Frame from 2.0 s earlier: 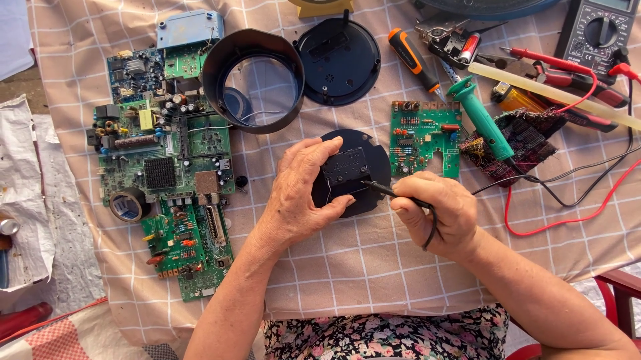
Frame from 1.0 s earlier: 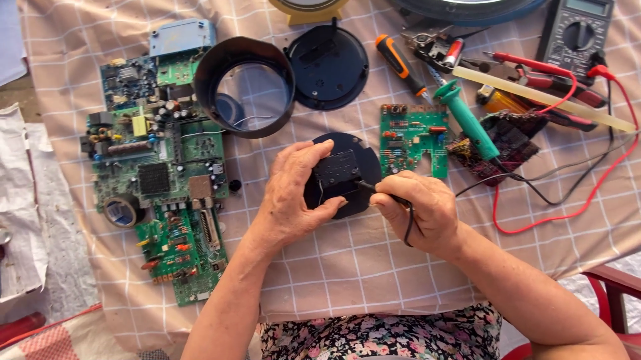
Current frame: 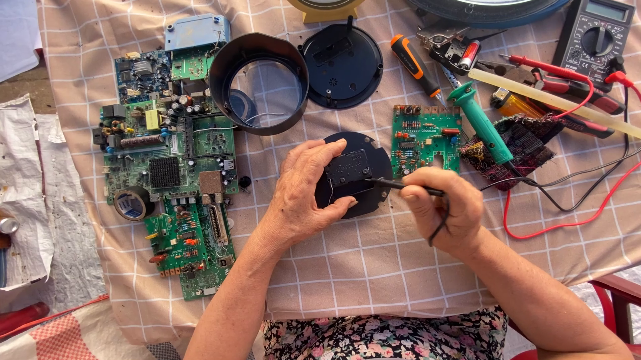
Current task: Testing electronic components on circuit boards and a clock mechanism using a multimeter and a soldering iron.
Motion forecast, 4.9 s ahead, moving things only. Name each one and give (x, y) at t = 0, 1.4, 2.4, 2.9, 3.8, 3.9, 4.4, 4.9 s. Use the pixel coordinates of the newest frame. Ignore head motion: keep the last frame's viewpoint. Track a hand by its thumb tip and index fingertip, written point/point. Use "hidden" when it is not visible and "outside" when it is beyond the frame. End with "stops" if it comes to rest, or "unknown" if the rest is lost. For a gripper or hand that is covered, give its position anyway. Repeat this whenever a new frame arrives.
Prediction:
black multimeter probe with lead: (404, 186) (433, 152) (411, 160) (412, 154) (418, 150) (417, 152) (414, 152) (411, 153)
right hand: (407, 187)/(406, 176) (445, 142)/(443, 146) (428, 150)/(423, 153) (444, 137)/(431, 145) (452, 133)/(437, 142) (446, 134)/(433, 144) (439, 137)/(426, 145) (431, 140)/(423, 146)

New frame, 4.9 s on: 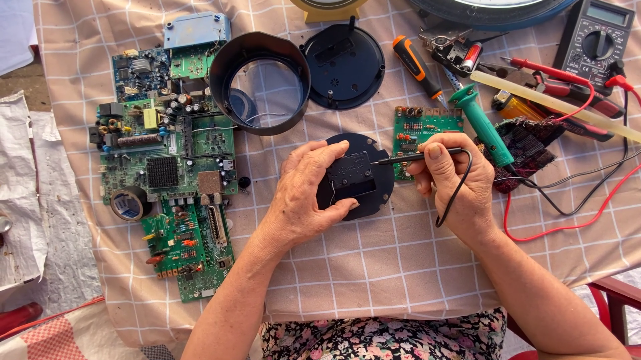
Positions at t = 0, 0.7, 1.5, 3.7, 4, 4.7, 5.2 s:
black multimeter probe with lead: (411, 157) (370, 205) (394, 181) hidden outside (469, 190) (469, 250)
left hand: (354, 203)/(345, 143) (354, 203)/(345, 143) (356, 207)/(342, 140) (438, 334)/(439, 307) (397, 305)/(402, 293) (304, 245)/(301, 238) (338, 280)/(336, 264)
right hand: (431, 144)/(423, 150) (373, 225)/(374, 204) (420, 197)/(412, 178) unknown

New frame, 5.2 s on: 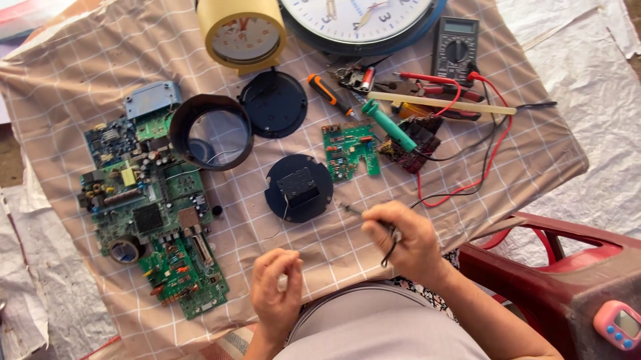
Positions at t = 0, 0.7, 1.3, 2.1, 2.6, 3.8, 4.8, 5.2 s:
black multimeter probe with lead: (373, 220) (336, 264) (251, 249) (248, 251) (249, 251) (252, 249) stops
black soldering iron power cord: (477, 143) (477, 143) (477, 143) (492, 131) (515, 170) (415, 237) stops
left hand: (298, 264)/(293, 253) (326, 265)/(326, 244) (260, 253)/(252, 244) (252, 256)/(249, 246) (258, 252)/(248, 245) stops
right hand: (366, 229)/(365, 217) (352, 264)/(340, 253) (509, 146)/(507, 143) (547, 84)/(550, 105) (553, 131)/(540, 134) (508, 156)/(508, 151) (501, 142)/(501, 140) (502, 124)/(499, 116)

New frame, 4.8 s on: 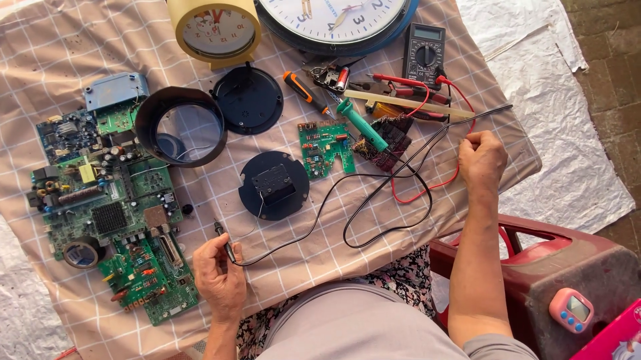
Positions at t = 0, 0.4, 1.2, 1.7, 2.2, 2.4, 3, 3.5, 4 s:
black multimeter probe with lead: (226, 244) (226, 244) (180, 256) (201, 251) (216, 251) (218, 251) (221, 253) (220, 255) (260, 264)
red multimeter probe with lead: (398, 80) (398, 80) (398, 80) (398, 80) (411, 115) (371, 229) (360, 250) (357, 247) (398, 217)
black soldering iron power cord: (391, 231) (391, 230) (470, 249) (476, 222) stops
left hand: (237, 247)/(224, 238) (235, 248)/(224, 237) (183, 267)/(175, 255) (208, 256)/(199, 244) (225, 259)/(217, 246) (228, 258)/(218, 245) (229, 255)/(220, 245) (230, 256)/(222, 245) (271, 264)/(266, 251)
right hand: (467, 142)/(467, 140) (468, 125)/(465, 117) (518, 161)/(524, 153) (401, 194)/(402, 187) (413, 253)/(398, 257) (441, 294)/(427, 298) (370, 239)/(360, 238) (360, 255)/(356, 248) (373, 223)/(379, 224)

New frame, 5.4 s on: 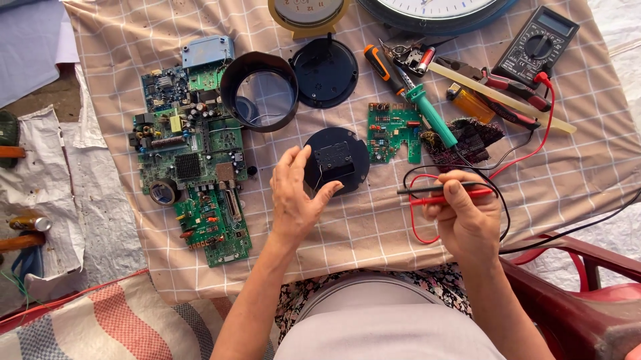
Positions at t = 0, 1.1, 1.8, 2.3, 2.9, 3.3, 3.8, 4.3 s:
black multimeter probe with lead: (429, 189) (377, 143) (381, 140) (368, 195) (364, 170) (368, 143) (363, 145) (361, 147)
red multimeter probe with lead: (441, 200) (384, 150) (386, 147) (385, 197) (429, 159) (415, 157) stops
left hand: (339, 183)/(306, 147) (349, 176)/(325, 137) (349, 176)/(325, 137) (349, 198)/(348, 178) (360, 161)/(374, 157) (374, 146)/(370, 140) (368, 148)/(361, 142) (366, 151)/(360, 145)
right hand: (452, 186)/(443, 180) (387, 130)/(385, 137) (380, 133)/(381, 135) (368, 198)/(368, 189) (419, 155)/(423, 149) (410, 151)/(414, 148) stops

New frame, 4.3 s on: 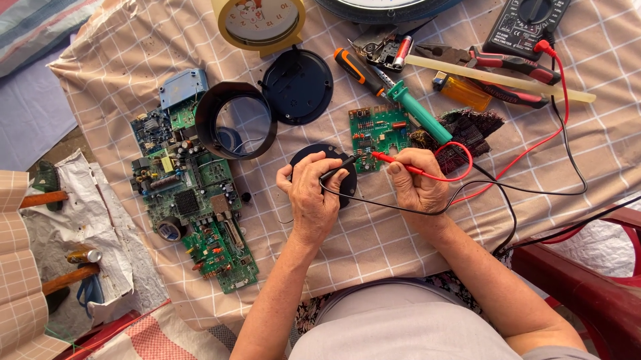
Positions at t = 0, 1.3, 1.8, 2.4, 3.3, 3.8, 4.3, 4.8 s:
black multimeter probe with lead: (340, 167) (271, 207) (274, 205) (277, 206) stops
red multimeter probe with lead: (399, 164) (359, 159) (360, 160) (362, 163) (370, 156) stops
left hand: (346, 171)/(338, 165) (266, 213)/(265, 210) (266, 213)/(267, 209) (269, 210)/(270, 206) (273, 208)/(273, 205) stops
right hand: (392, 160)/(396, 159) (363, 147)/(361, 153) (365, 148)/(364, 155) (363, 150)/(364, 158) (374, 140)/(375, 147) stops

